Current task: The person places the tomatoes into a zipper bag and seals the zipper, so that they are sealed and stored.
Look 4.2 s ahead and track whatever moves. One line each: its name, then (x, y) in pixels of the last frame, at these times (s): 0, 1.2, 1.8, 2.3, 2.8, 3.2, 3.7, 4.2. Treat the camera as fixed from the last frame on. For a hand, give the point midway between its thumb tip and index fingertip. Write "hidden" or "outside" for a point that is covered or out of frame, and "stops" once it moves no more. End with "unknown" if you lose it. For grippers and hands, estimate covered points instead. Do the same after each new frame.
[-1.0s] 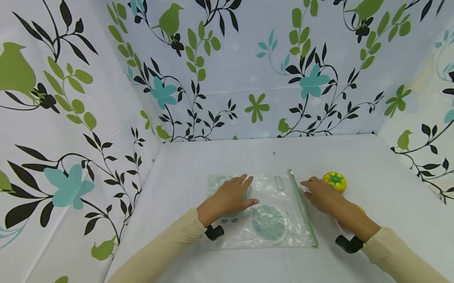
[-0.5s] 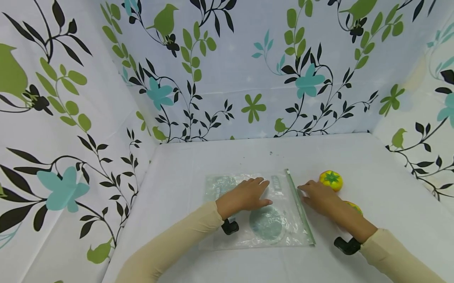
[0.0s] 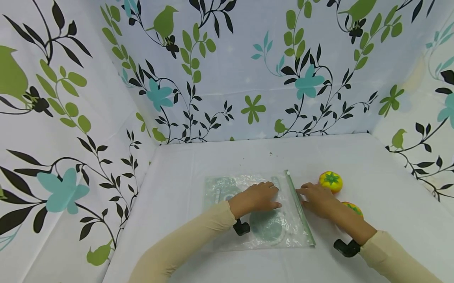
left hand: (275, 198) (285, 196) (283, 197) (275, 194) (266, 193) (260, 195) stops

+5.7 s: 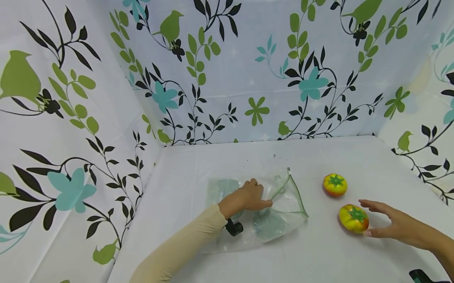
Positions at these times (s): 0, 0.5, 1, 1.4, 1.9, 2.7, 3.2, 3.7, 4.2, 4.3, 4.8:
yellow-red toy tomato: (353, 219) (353, 219) (353, 219) (350, 216) (329, 204) (296, 195) (289, 196) (283, 195) (281, 192) stops
right hand: (357, 214) (355, 217) (354, 217) (350, 215) (330, 205) (296, 195) (290, 196) (285, 195) (284, 197) stops

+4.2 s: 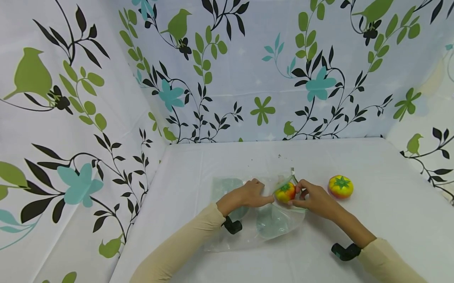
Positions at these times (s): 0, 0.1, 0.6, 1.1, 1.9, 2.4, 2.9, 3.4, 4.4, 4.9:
yellow-red toy tomato: (285, 193) (285, 192) (282, 191) (279, 190) (276, 182) stops
right hand: (289, 198) (289, 198) (286, 200) (282, 201) (280, 197) (282, 197) (299, 185) (329, 174) (341, 188) (341, 187)

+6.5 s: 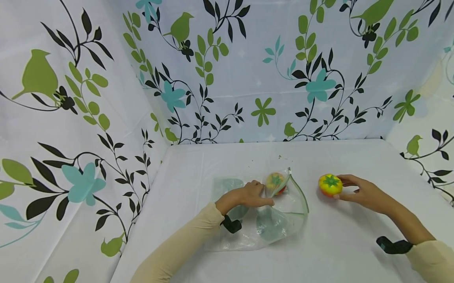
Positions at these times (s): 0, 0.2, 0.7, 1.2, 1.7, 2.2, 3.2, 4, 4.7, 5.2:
yellow-red toy tomato: (330, 186) (324, 185) (312, 188) (302, 192) (295, 197) (289, 202) (282, 205) stops
left hand: (265, 194) (265, 194) (265, 195) (265, 194) (265, 194) (264, 194) (265, 195) (266, 189) (275, 167) (281, 168)
right hand: (330, 186) (325, 186) (311, 188) (302, 193) (295, 197) (290, 201) (283, 204) (301, 197) (305, 221) (301, 233)

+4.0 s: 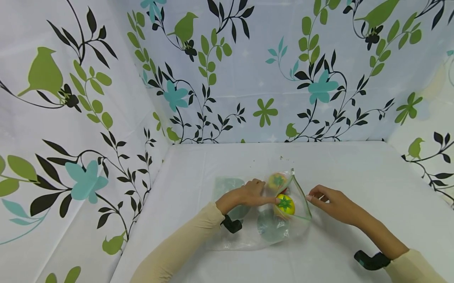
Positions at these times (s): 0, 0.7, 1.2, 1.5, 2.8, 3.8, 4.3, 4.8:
clear zipper bag with green seal: (258, 212) (259, 212) (260, 212) (260, 212) (258, 230) stops
yellow-red toy tomato: (277, 182) (277, 182) (277, 182) (281, 183) (252, 196) (246, 200) stops
yellow-red toy tomato: (284, 205) (284, 205) (284, 205) (287, 204) (276, 204) (271, 201) (270, 206) (269, 205)
left hand: (267, 190) (276, 167) (283, 169) (282, 169) (246, 177) (232, 181) (234, 181) (229, 181)
right hand: (303, 198) (307, 222) (302, 234) (302, 232) (302, 210) (303, 205) stops

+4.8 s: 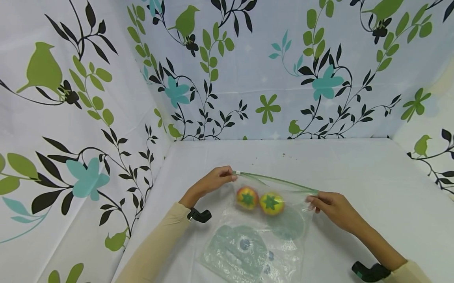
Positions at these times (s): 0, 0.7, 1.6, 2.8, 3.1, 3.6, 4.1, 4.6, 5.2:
right hand: (305, 202) (305, 200) (298, 194) (272, 182) (256, 176) (235, 172) (233, 172) (235, 173) (242, 176)

